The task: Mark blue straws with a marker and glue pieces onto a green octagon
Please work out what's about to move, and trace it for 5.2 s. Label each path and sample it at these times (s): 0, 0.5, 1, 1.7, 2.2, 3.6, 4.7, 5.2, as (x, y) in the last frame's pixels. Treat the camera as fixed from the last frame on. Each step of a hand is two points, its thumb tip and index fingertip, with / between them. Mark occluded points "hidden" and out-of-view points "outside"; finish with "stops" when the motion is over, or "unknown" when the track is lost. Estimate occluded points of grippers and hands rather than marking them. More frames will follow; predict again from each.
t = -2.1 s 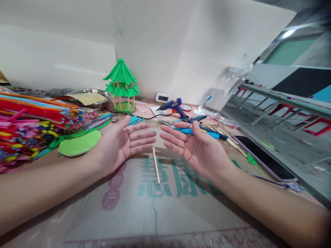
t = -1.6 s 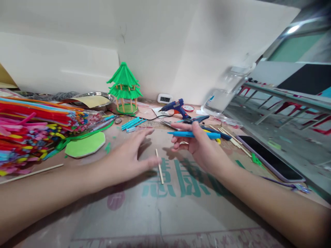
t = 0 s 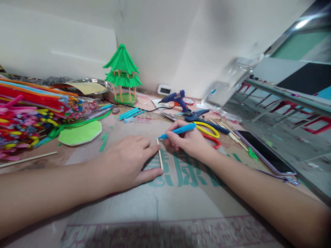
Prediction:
blue marker: (178, 131) (179, 131) (179, 132) (179, 132) (179, 132) (180, 136) (182, 135) (183, 135)
left hand: (162, 170)/(159, 150) (162, 171)/(159, 150) (161, 170)/(158, 151) (163, 169)/(160, 139) (163, 169)/(160, 139) (163, 169)/(159, 141) (161, 166)/(161, 137) (160, 167)/(160, 138)
right hand: (162, 135)/(170, 134) (163, 134)/(171, 134) (164, 136)/(170, 136) (164, 135)/(170, 136) (164, 137)/(170, 137) (164, 140)/(171, 139) (163, 139)/(172, 137) (165, 139)/(175, 139)

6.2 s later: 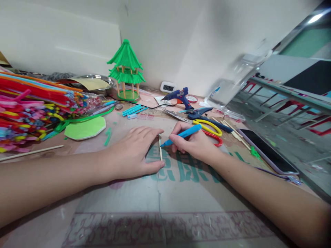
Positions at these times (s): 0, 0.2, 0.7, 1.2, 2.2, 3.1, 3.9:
blue marker: (183, 136) (183, 136) (183, 137) (185, 133) (187, 138) (275, 131) (285, 145)
smartphone with purple lanyard: (268, 152) (268, 152) (268, 152) (268, 152) (268, 152) (260, 136) (255, 136)
left hand: (163, 162)/(161, 134) (163, 162)/(161, 134) (162, 162)/(162, 134) (163, 162)/(162, 136) (155, 139)/(162, 136) (156, 143)/(160, 146) (156, 143)/(160, 144)
right hand: (164, 138)/(173, 138) (165, 139)/(173, 139) (165, 139)/(173, 142) (170, 132)/(169, 136) (168, 136)/(178, 139) (244, 139)/(253, 135) (252, 146)/(269, 141)

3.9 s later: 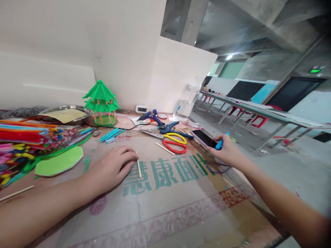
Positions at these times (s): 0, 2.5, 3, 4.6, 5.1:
blue marker: (221, 143) (205, 158) (206, 156) (224, 145) (228, 141)
smartphone with purple lanyard: (206, 140) (189, 156) (190, 154) (208, 142) (209, 136)
right hand: (206, 147)/(214, 142) (189, 176)/(195, 161) (194, 168)/(199, 158) (208, 150)/(215, 145) (209, 149)/(215, 143)

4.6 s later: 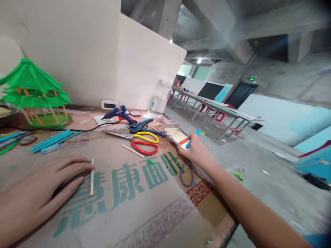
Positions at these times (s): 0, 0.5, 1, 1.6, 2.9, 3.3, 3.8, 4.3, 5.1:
blue marker: (192, 140) (195, 136) (196, 139) (177, 140) (113, 158) (113, 158) (114, 161) (114, 167) (114, 164)
smartphone with purple lanyard: (179, 138) (179, 132) (183, 138) (167, 145) stops
right hand: (179, 147)/(185, 141) (180, 146)/(185, 139) (183, 144)/(189, 140) (164, 137)/(165, 141) (90, 162)/(106, 162) (91, 162)/(106, 162) (91, 165)/(107, 166) (89, 175)/(107, 172) (91, 169)/(107, 169)

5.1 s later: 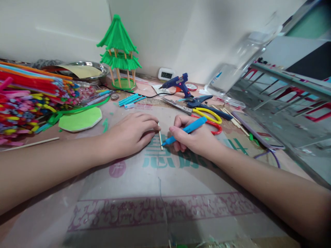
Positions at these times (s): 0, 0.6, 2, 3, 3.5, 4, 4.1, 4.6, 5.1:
blue marker: (185, 131) (186, 132) (185, 129) (186, 129) (186, 131) (186, 133) (185, 134) (192, 125) (190, 127)
right hand: (164, 129)/(177, 134) (163, 131)/(177, 134) (164, 126)/(177, 132) (166, 125)/(176, 130) (166, 129)/(177, 134) (165, 131)/(177, 136) (164, 130)/(176, 135) (171, 118)/(175, 127) (168, 123)/(180, 128)

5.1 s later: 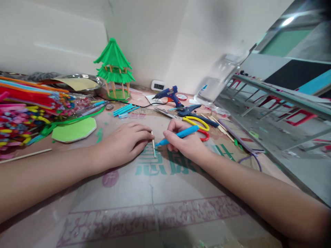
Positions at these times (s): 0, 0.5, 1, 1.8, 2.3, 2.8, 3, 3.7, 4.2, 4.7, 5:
left hand: (147, 141)/(154, 140) (148, 141)/(154, 141) (147, 141)/(153, 140) (147, 142)/(152, 143) (148, 144)/(151, 145) (148, 144)/(152, 145) (148, 144)/(151, 145) (154, 165)/(156, 134) stops
right hand: (158, 132)/(169, 136) (156, 132)/(167, 136) (154, 135)/(167, 138) (157, 129)/(169, 137) (155, 134)/(166, 140) (154, 135)/(166, 140) (153, 136)/(166, 142) (152, 132)/(164, 135) (154, 131)/(165, 138) stops

